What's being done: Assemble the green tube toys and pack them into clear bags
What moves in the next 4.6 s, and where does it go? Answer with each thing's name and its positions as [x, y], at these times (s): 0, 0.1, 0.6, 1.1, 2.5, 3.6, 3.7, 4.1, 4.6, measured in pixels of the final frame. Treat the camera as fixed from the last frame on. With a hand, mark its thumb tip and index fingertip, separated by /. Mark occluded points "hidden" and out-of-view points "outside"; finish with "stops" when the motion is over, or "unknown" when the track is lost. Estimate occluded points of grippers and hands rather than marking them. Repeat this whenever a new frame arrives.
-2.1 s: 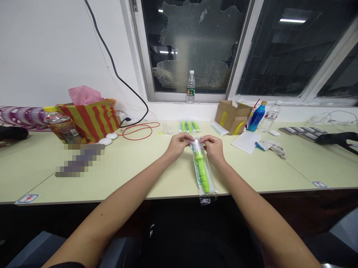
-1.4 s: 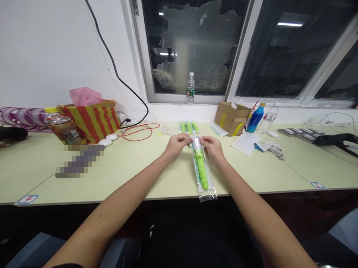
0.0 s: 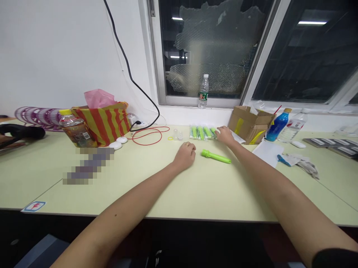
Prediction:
green ribbed tube handle: [215, 156] [215, 156] [212, 157] [210, 160] [212, 154] [221, 159] [219, 158] [218, 159] [220, 164]
small yellow-green piece: [170, 138] [170, 138] [171, 137] [185, 141] [202, 148] [208, 145] [207, 145] [209, 146] hidden
left hand: [192, 150]/[196, 150] [185, 145]/[188, 143] [171, 140]/[171, 140] [185, 140]/[186, 142] [202, 146]/[199, 150] [209, 145]/[204, 150] [208, 145]/[205, 149] [208, 147]/[207, 150] [204, 147]/[206, 150]
right hand: [215, 132]/[216, 132] [214, 136]/[214, 138] [205, 158]/[203, 151] [202, 162]/[201, 145] [202, 148]/[202, 151] [211, 155]/[207, 138] [208, 152]/[208, 138] [205, 154]/[206, 142] [213, 163]/[202, 147]

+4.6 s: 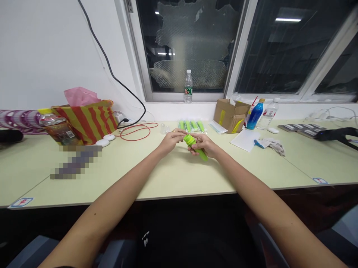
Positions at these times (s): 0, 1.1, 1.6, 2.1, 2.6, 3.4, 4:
left hand: [185, 136]/[188, 139] [191, 137]/[191, 140] [192, 139]/[191, 142] [192, 140]/[192, 142] [193, 141]/[192, 143] [181, 140]/[186, 137] [168, 132]/[170, 130]
right hand: [192, 149]/[184, 137] [192, 137]/[190, 138] [194, 137]/[195, 138] [196, 139]/[196, 138] [194, 138]/[196, 140] [191, 137]/[193, 139] [191, 138]/[193, 140]

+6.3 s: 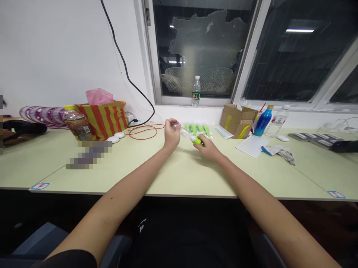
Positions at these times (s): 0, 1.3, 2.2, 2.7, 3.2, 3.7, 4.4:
clear plastic cap: [178, 128] [190, 134] [194, 128] [190, 129] [190, 128] [187, 130] [189, 132]
left hand: [181, 125]/[177, 123] [199, 138]/[194, 134] [198, 137]/[197, 132] [197, 133]/[195, 132] [197, 133]/[195, 131] [196, 132]/[189, 133] [199, 135]/[191, 135]
right hand: [194, 144]/[196, 143] [193, 145]/[198, 143] [194, 143]/[199, 142] [194, 139]/[197, 145] [198, 133]/[194, 143] [194, 140]/[196, 146] [199, 140]/[198, 148]

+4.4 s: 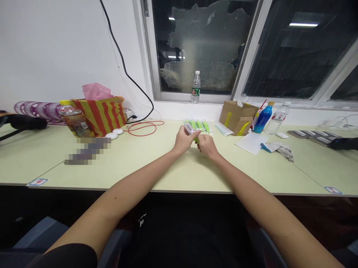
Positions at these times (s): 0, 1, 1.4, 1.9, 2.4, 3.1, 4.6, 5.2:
green ribbed tube handle: [200, 143] [205, 149] [202, 141] [200, 148] [197, 143] [198, 148] [187, 143] [186, 142]
clear plastic cap: [189, 128] [196, 125] [190, 122] [194, 123] [189, 125] [193, 123] [182, 122] [180, 122]
clear bag with printed card: [223, 129] [223, 129] [223, 129] [223, 129] [223, 129] [223, 129] [222, 140] [226, 141]
left hand: [199, 132]/[191, 132] [202, 132]/[202, 131] [200, 127]/[196, 125] [198, 129]/[201, 128] [198, 127]/[188, 132] [197, 128]/[200, 128] [188, 125]/[189, 125] [185, 124]/[186, 125]
right hand: [198, 136]/[197, 145] [193, 142]/[199, 148] [194, 136]/[199, 139] [189, 141]/[197, 148] [190, 139]/[194, 143] [188, 142]/[197, 146] [215, 138]/[225, 132] [221, 139]/[228, 130]

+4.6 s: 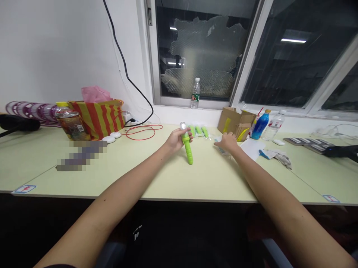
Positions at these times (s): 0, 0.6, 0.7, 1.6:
clear plastic cap: [183, 127] [181, 127] [181, 127] [177, 122]
clear bag with printed card: [222, 146] [226, 147] [224, 146] [212, 157]
left hand: [189, 130]/[190, 130] [186, 130]/[187, 130] [186, 129]/[187, 130] [183, 123]/[183, 124]
right hand: [214, 144]/[225, 137] [221, 144]/[227, 136] [219, 142]/[222, 136] [204, 149]/[198, 144]

